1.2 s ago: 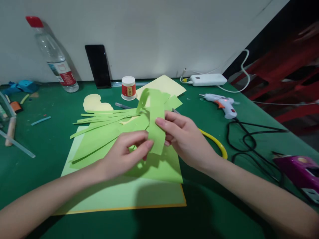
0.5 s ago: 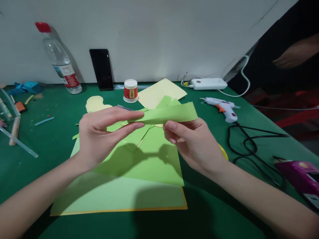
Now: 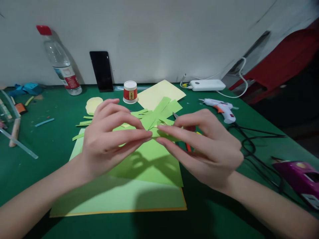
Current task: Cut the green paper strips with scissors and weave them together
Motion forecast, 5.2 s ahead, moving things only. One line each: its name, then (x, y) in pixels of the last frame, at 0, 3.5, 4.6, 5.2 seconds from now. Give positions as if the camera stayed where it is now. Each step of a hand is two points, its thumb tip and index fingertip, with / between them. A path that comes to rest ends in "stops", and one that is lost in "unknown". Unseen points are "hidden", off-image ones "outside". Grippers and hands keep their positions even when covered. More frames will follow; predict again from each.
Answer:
wide green paper strip: (155, 132) (147, 138) (153, 115) (130, 131)
left hand: (147, 138)/(154, 142) (140, 151)/(141, 155) (117, 106)/(120, 121) (144, 133)/(141, 155)
right hand: (159, 138)/(155, 138) (151, 144)/(142, 133) (187, 123)/(189, 133) (147, 149)/(155, 156)

